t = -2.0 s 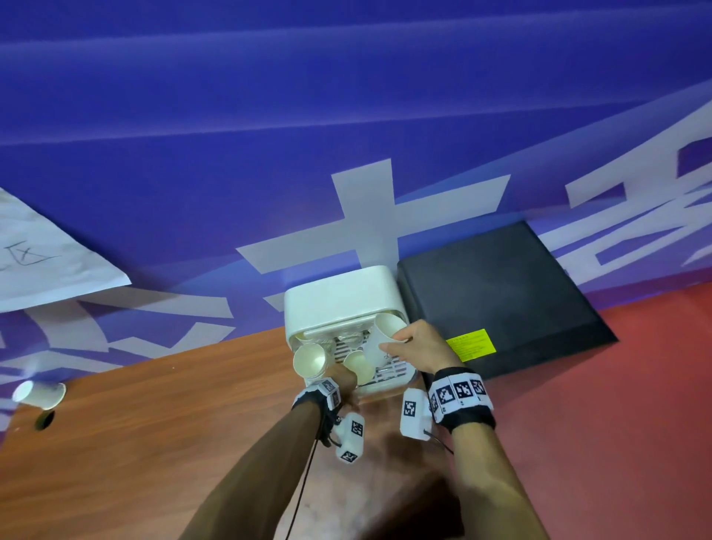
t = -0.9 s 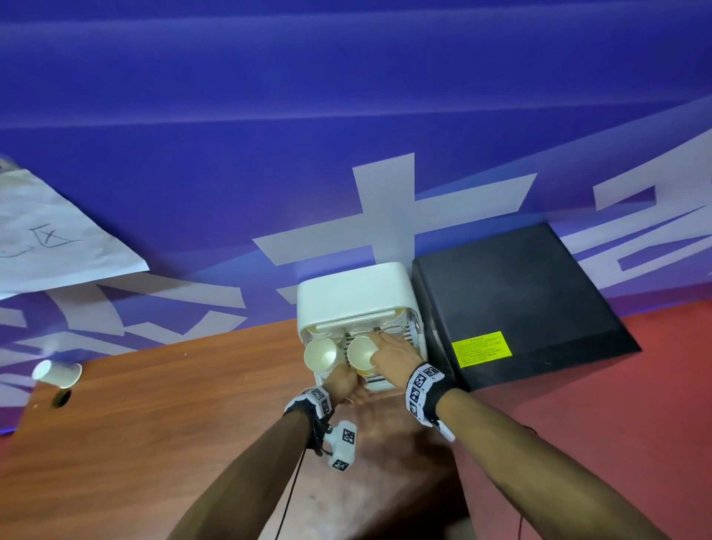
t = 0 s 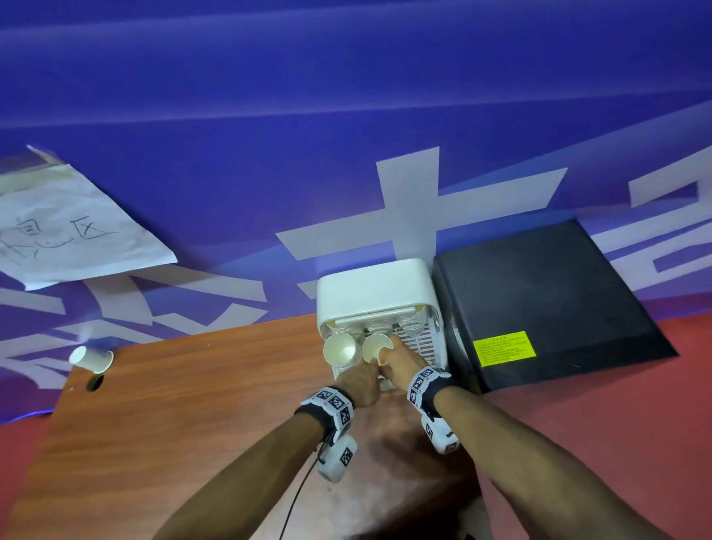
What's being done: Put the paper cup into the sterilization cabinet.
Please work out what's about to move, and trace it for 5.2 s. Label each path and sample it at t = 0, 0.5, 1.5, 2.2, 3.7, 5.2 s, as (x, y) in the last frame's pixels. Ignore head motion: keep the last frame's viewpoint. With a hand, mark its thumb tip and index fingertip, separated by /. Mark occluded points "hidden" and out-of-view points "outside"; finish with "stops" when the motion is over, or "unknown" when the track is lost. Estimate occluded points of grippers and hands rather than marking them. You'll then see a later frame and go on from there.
white printed paper cup: (92, 359) (92, 359) (92, 359) (84, 358) (141, 355) (329, 404)
left hand: (375, 379)/(371, 367) (357, 347)/(357, 352) (88, 394)/(92, 387) (61, 375)/(54, 366) (69, 347)/(91, 378) (306, 439)/(315, 398)
right hand: (380, 368)/(388, 361) (374, 333)/(387, 343) (125, 374)/(141, 378) (52, 357)/(64, 350) (96, 356)/(103, 347) (323, 413)/(344, 403)

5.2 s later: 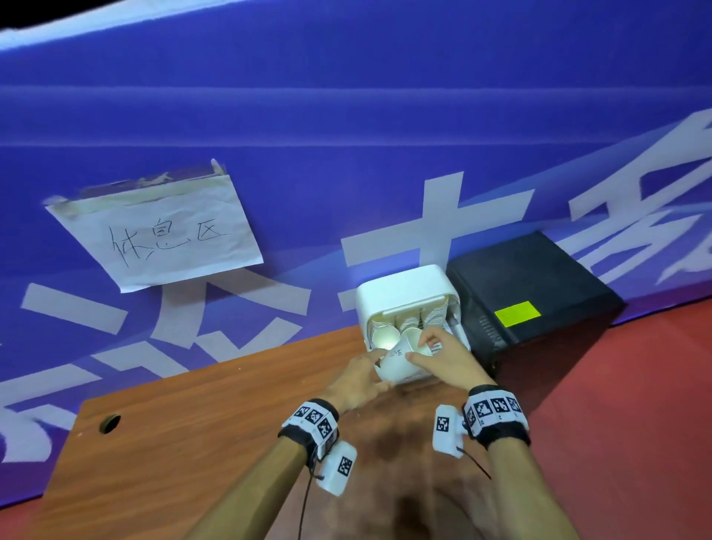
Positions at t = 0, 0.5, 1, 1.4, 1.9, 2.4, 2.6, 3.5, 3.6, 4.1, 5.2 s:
white printed paper cup: (403, 361) (428, 346) (442, 330) (423, 329) (413, 336) (419, 338) (419, 338) (418, 338) (417, 340) (427, 341) (429, 324)
stack of white paper cups: (385, 338) (385, 338) (385, 338) (385, 338) (385, 338) (385, 338) (385, 338) (385, 338) (385, 338) (401, 343) (402, 332)
transparent sterilization cabinet lid: (409, 311) (409, 311) (409, 311) (409, 311) (409, 311) (411, 310) (411, 312) (414, 325) (414, 325) (414, 325) (415, 311)
left hand: (395, 383)/(394, 355) (412, 367)/(412, 346) (396, 335)/(391, 298) (389, 337)/(393, 304) (386, 335)/(393, 304) (384, 336)/(394, 305) (381, 345)/(397, 310) (401, 375)/(383, 359) unknown
right hand: (408, 358)/(421, 350) (427, 346)/(437, 327) (428, 348)/(442, 324) (414, 345)/(424, 322) (406, 354)/(411, 331) (428, 316)/(427, 306) (439, 319)/(428, 304) (420, 348)/(430, 351) (420, 350)/(431, 351) (437, 340)/(439, 334) (433, 312)/(437, 318)

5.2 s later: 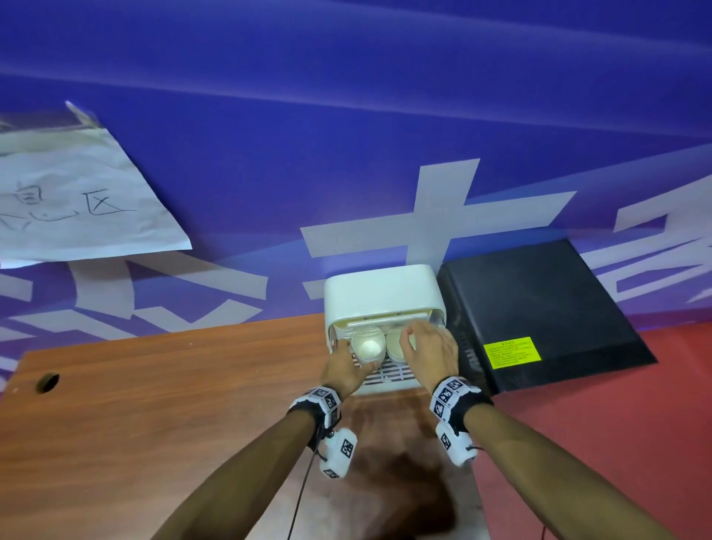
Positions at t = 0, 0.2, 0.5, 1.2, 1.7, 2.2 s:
transparent sterilization cabinet lid: (386, 327) (381, 327) (384, 332) (386, 350) (386, 347) (385, 355)
left hand: (379, 362)/(354, 342) (378, 361)/(354, 347) (377, 358)/(367, 373) (372, 389)/(369, 404) (365, 381)/(342, 402) (360, 368)/(333, 360)
right hand: (408, 332)/(412, 340) (393, 341)/(388, 317) (411, 351)/(396, 333) (421, 381)/(393, 357) (389, 368)/(388, 331) (396, 379)/(394, 325)

